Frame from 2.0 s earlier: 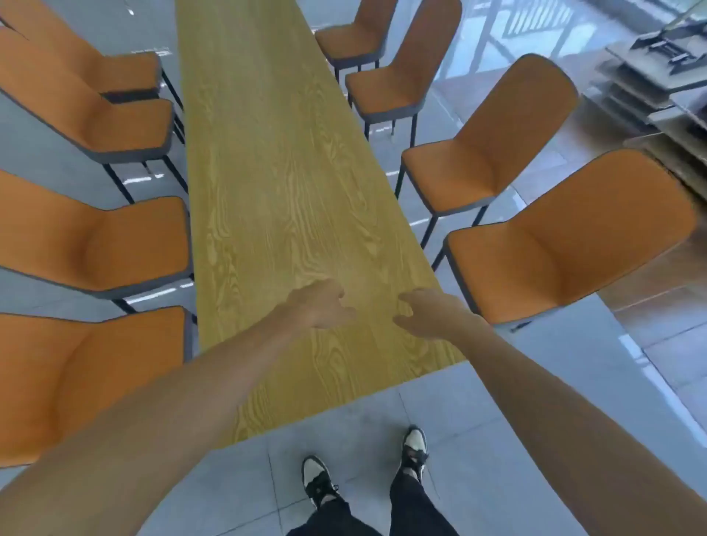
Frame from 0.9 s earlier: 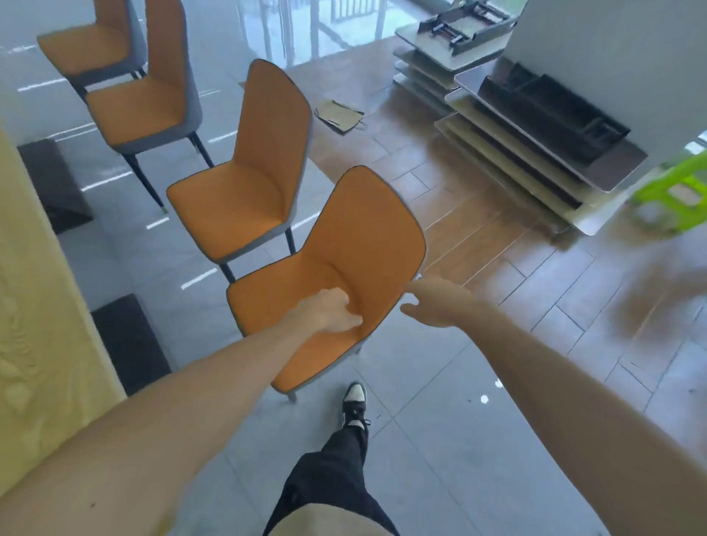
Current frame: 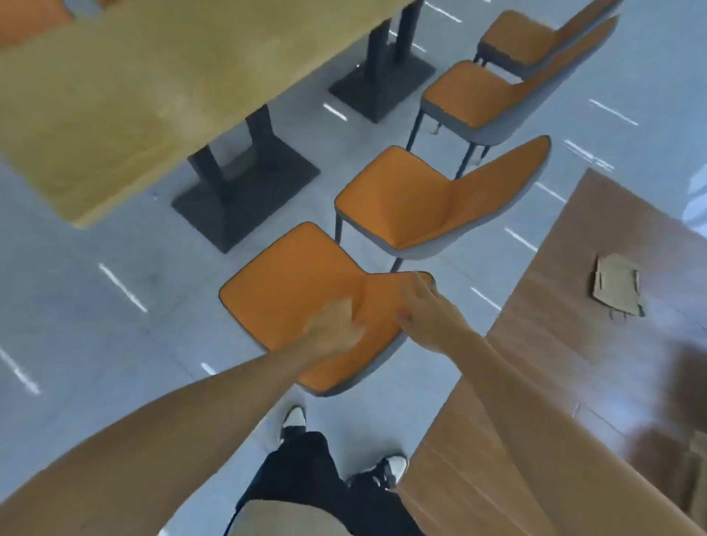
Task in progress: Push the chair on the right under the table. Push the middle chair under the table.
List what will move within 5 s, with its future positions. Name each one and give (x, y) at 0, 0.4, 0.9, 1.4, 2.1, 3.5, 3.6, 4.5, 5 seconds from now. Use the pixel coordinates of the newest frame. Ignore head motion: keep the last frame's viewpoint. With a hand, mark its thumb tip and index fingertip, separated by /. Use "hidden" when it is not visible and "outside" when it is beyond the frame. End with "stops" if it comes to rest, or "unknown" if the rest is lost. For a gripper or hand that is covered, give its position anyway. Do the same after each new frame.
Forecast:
orange chair with grey back: (326, 304) (319, 307) (316, 306) (266, 248) (254, 235) (226, 249) stops
orange chair with grey back: (431, 204) (431, 204) (431, 204) (431, 204) (431, 204) (431, 204) (431, 204) (395, 191) (339, 161)

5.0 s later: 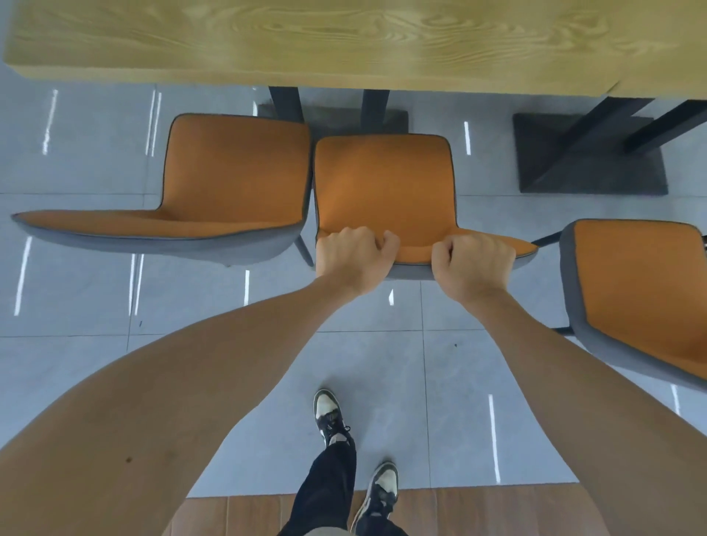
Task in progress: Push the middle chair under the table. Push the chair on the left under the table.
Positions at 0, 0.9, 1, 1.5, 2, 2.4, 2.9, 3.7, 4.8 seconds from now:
orange chair with grey back: (387, 210) (388, 193) (388, 190) (338, 177) stops
orange chair with grey back: (641, 293) (641, 293) (641, 293) (641, 293) (624, 291) (617, 271) (634, 222) (641, 190) (640, 192)
left hand: (382, 230)/(367, 269) (365, 214)/(360, 241) (401, 228)/(375, 248) outside outside outside outside outside outside
right hand: (454, 245)/(460, 271) (452, 234)/(448, 226) (489, 275)/(491, 243) outside outside outside outside outside outside

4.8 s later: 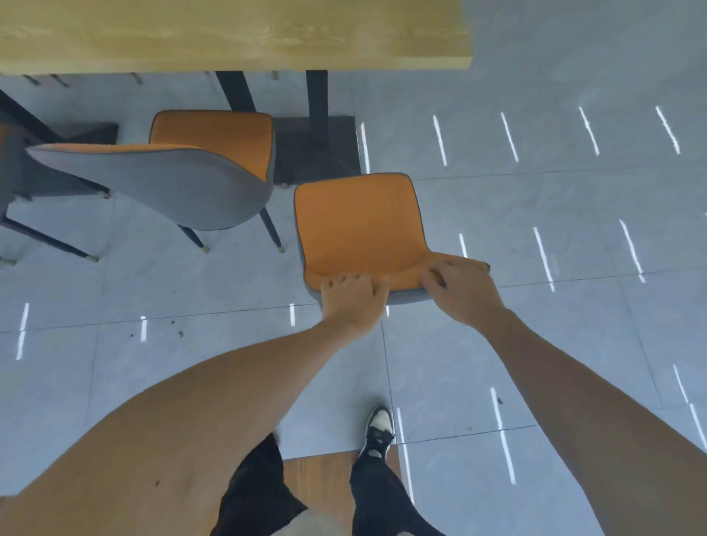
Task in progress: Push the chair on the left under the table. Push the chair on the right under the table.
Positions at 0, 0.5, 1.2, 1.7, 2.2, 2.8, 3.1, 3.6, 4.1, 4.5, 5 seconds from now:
orange chair with grey back: (365, 238) (362, 235) (354, 236) (341, 189) (340, 173) (340, 166) (340, 165) (355, 186) stops
left hand: (379, 278)/(371, 304) (356, 236)/(342, 267) (327, 235)/(314, 263) (316, 159)/(301, 187) (320, 134)/(304, 163) (332, 136)/(317, 157) (345, 118)/(328, 139) (496, 6)/(474, 22) outside outside outside
right hand: (435, 274)/(444, 290) (426, 233)/(434, 252) (395, 238)/(402, 256) (377, 161)/(381, 174) (375, 135)/(380, 150) (387, 120)/(393, 139) (392, 118)/(410, 132) (547, 14)/(536, 13) outside outside outside

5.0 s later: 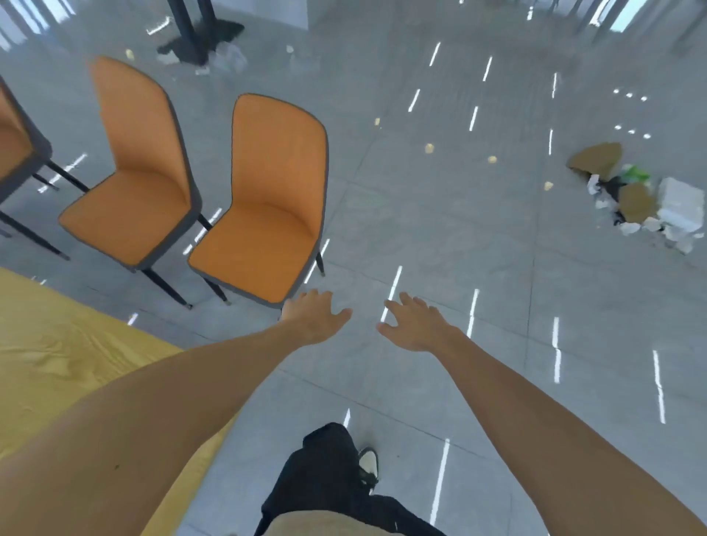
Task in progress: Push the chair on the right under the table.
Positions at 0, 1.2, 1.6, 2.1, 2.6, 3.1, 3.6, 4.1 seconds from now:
orange chair with grey back: (267, 210) (267, 210) (267, 210) (272, 212) (244, 239) (199, 289) (194, 307) (195, 314)
left hand: (348, 309)/(328, 295) (265, 90)/(243, 103) (257, 107)/(239, 126) (285, 117)/(303, 119) (251, 145)/(273, 152) (195, 185)/(224, 194) (195, 199)/(222, 200) (142, 129)/(147, 161)
right hand: (379, 323)/(389, 302) (274, 71)/(254, 68) (258, 98)/(234, 98) (266, 112)/(269, 108) (226, 133)/(232, 123) (168, 171)/(174, 158) (172, 188)/(180, 193) (133, 113)/(116, 128)

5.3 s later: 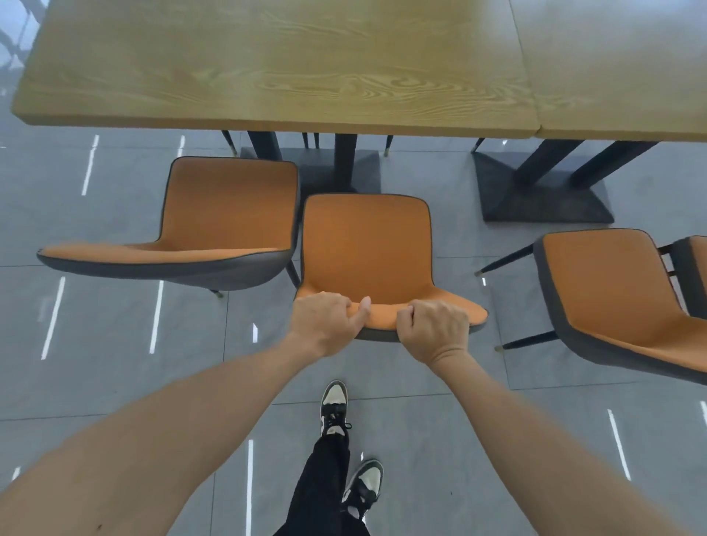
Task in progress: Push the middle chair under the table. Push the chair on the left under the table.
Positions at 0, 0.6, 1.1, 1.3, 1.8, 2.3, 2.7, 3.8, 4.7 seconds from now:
orange chair with grey back: (370, 265) (365, 229) (361, 220) (352, 217) stops
orange chair with grey back: (624, 298) (624, 298) (624, 298) (624, 298) (624, 298) (624, 298) (610, 304) (617, 228) (622, 226)
left hand: (365, 299)/(339, 322) (373, 229)/(345, 257) (394, 234)/(363, 258) (479, 256)/(423, 250) outside outside outside outside outside
right hand: (413, 306)/(420, 330) (417, 230)/(424, 252) (445, 266)/(446, 241) (528, 292)/(526, 268) outside outside outside outside outside

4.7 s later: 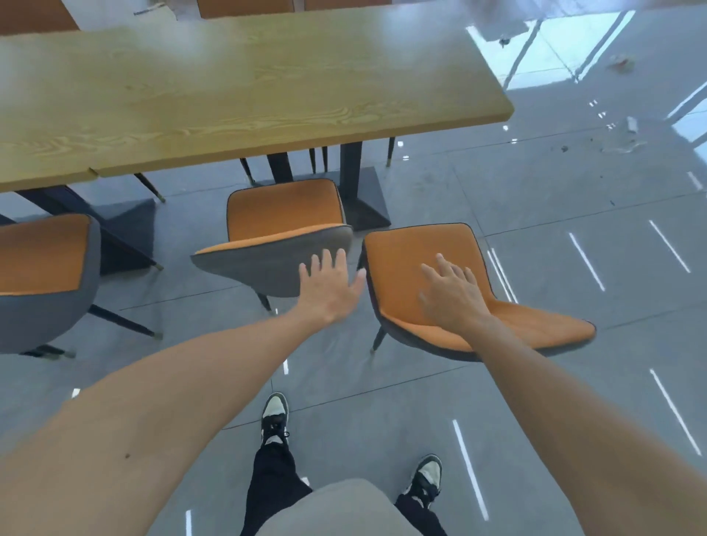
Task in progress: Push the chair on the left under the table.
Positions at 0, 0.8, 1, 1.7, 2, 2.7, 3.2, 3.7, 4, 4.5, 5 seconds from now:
orange chair with grey back: (442, 293) (439, 289) (430, 272) (410, 217) (414, 211) (421, 203) (413, 203) (412, 200) (412, 194) (410, 188) (396, 175)
left hand: (360, 270)/(337, 251) (471, 325)/(460, 346) (458, 298)/(451, 321) (426, 210)/(414, 238) (433, 210)/(419, 237) (368, 231)/(343, 216) (329, 243)/(326, 239) (333, 245)/(335, 243) (336, 244)/(336, 240) (339, 241)/(339, 237) (282, 232)/(262, 233)
right hand: (420, 289)/(422, 264) (511, 331)/(518, 351) (496, 302)/(504, 320) (459, 213)/(465, 231) (466, 210)/(473, 222) (436, 217)/(451, 223) (419, 235)/(419, 230) (423, 237)/(425, 236) (425, 242)/(427, 237) (405, 232)/(412, 231) (334, 217)/(345, 221)

